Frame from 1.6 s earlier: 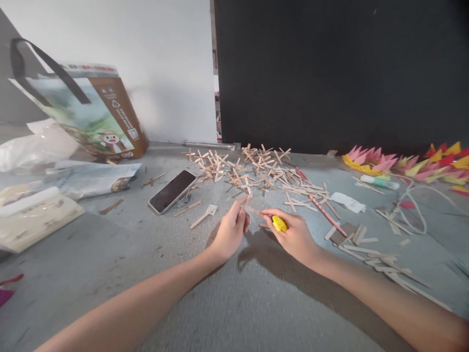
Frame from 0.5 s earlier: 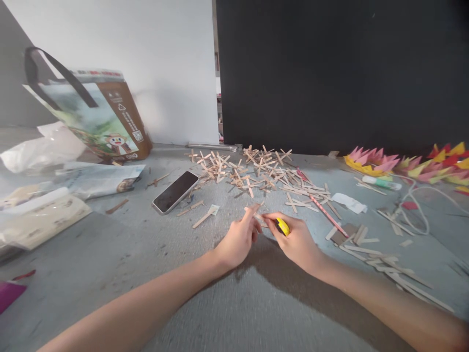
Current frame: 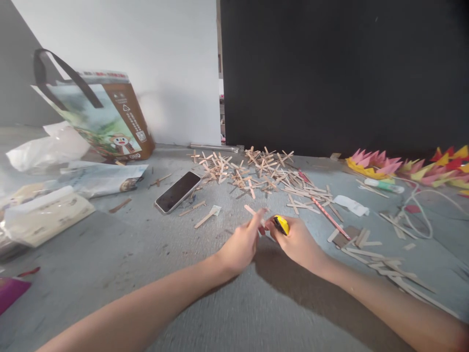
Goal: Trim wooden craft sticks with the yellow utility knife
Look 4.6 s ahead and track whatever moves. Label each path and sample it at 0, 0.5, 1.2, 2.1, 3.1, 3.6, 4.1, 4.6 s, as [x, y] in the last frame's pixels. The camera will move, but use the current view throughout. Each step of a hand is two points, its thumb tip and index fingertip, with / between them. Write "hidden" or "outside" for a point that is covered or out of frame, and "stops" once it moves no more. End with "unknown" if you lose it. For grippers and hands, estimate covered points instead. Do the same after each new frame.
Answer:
yellow utility knife: [281, 226] [295, 209] [293, 222] [284, 205] [296, 213] stops
pink pencil: [331, 218] [331, 218] [331, 218] [331, 218] [333, 220] [307, 199] [305, 226] [302, 221]
wooden craft stick: [254, 214] [259, 216] [275, 225] [269, 235] [267, 236] [264, 232] [261, 227] [262, 229]
wooden craft stick: [262, 214] [266, 213] [272, 230] [243, 205] stops
left hand: [256, 238]/[267, 212] [262, 224]/[262, 216] [263, 239]/[270, 250] [246, 221]/[256, 207] [269, 241]/[269, 237] [263, 236]/[267, 225] [264, 235]/[262, 217] [264, 238]/[264, 217]
right hand: [266, 224]/[273, 236] [273, 203]/[277, 214] [268, 223]/[281, 224] [282, 210]/[282, 205] [318, 205]/[325, 207] [304, 182]/[298, 177] [286, 215]/[272, 223] [282, 209]/[271, 210]

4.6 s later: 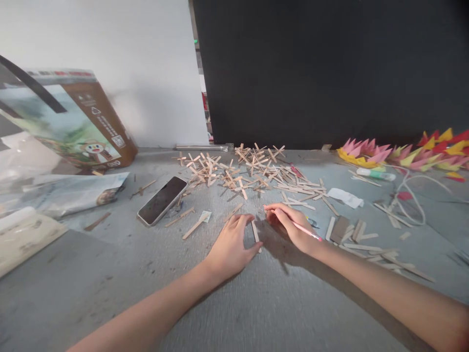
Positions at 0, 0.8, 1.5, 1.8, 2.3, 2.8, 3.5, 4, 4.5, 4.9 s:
pink pencil: [296, 224] [302, 224] [303, 228] [295, 232] stops
wooden craft stick: [256, 234] [264, 245] [258, 238] stops
left hand: [259, 243]/[257, 220] [268, 258]/[268, 225] [259, 246]/[257, 221] [260, 247]/[257, 221] [263, 251]/[258, 225] [265, 254]/[258, 224] stops
right hand: [275, 211]/[264, 212] [280, 207]/[270, 209] [272, 219]/[271, 227] [265, 230]/[263, 232] [261, 234]/[271, 236] stops

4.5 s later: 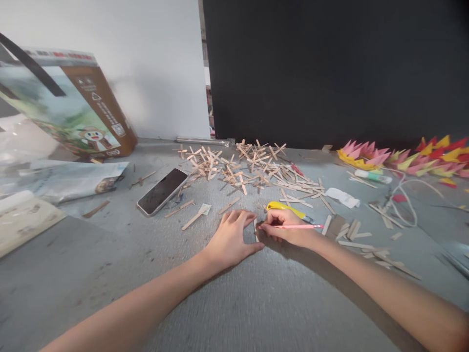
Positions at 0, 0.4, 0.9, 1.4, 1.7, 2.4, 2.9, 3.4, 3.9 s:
left hand: [263, 247]/[257, 219] [263, 248]/[256, 219] [262, 247]/[256, 219] [263, 247]/[256, 220] [263, 247]/[256, 219] [263, 244]/[259, 220] [252, 226]/[257, 230] stops

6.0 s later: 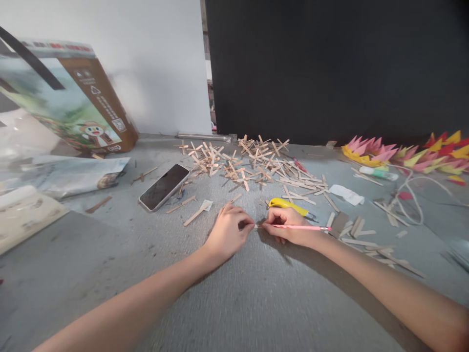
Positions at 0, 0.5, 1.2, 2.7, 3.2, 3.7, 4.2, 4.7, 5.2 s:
yellow utility knife: [288, 205] [288, 205] [288, 205] [288, 205] [288, 205] [288, 205] [284, 203] [281, 202] [290, 186]
pink pencil: [295, 227] [296, 227] [297, 228] [298, 229] [298, 229] [303, 226] [289, 230] [279, 241] [279, 241]
left hand: [253, 225]/[255, 229] [253, 224]/[254, 229] [253, 225]/[255, 229] [253, 225]/[254, 229] [253, 225]/[254, 229] [248, 221]/[254, 227] [259, 232]/[255, 227] [265, 241]/[259, 230] [247, 227]/[258, 226]
right hand: [262, 228]/[270, 229] [262, 229]/[270, 230] [261, 231]/[270, 230] [262, 230]/[270, 230] [262, 230]/[271, 230] [269, 215]/[274, 218] [273, 214]/[265, 210] [278, 204]/[279, 199] [286, 188]/[287, 194]

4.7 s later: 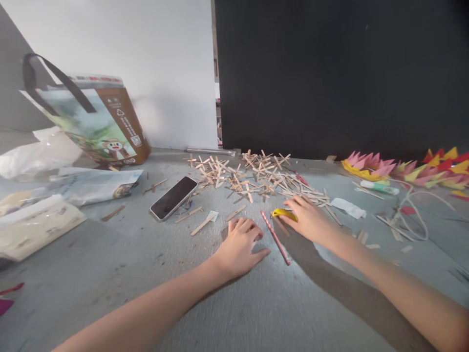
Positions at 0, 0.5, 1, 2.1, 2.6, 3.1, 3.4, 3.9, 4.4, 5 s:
yellow utility knife: [284, 213] [292, 198] [282, 204] [272, 214] [271, 214] [271, 209] [270, 211] [279, 214] [364, 277] [332, 274]
wooden craft stick: [258, 238] [258, 238] [261, 246] [259, 250] [259, 251] [261, 252] [265, 265] [265, 265] [273, 270] [321, 308]
left hand: [269, 252]/[263, 241] [252, 238]/[262, 238] [248, 235]/[260, 227] [254, 240]/[262, 244] [254, 241]/[262, 244] [245, 235]/[257, 230] [243, 234]/[255, 229] [234, 213]/[245, 211] [250, 229]/[254, 216] [260, 241]/[266, 220]
right hand: [282, 216]/[282, 211] [289, 200]/[290, 206] [275, 183]/[286, 204] [264, 201]/[275, 212] [263, 202]/[275, 212] [257, 208]/[270, 219] [256, 211]/[268, 222] [285, 191]/[277, 206] [342, 260]/[338, 249] [323, 271]/[321, 257]

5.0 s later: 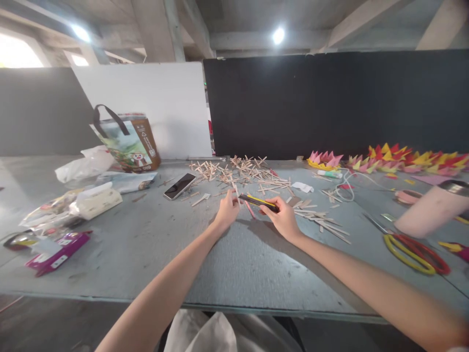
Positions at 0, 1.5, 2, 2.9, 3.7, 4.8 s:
yellow utility knife: [263, 203] [254, 216] [254, 214] [255, 211] [279, 190] [259, 206]
wooden craft stick: [237, 193] [241, 202] [242, 201] [239, 199] hidden [243, 197]
left hand: [235, 205]/[239, 192] [248, 212]/[246, 197] [249, 212]/[246, 198] [240, 202]/[243, 189] [295, 276]/[310, 257] [240, 200]/[241, 186]
right hand: [262, 206]/[266, 204] [256, 218]/[248, 203] [255, 217]/[246, 202] [255, 215]/[250, 198] [276, 194]/[276, 183] [261, 209]/[253, 198]

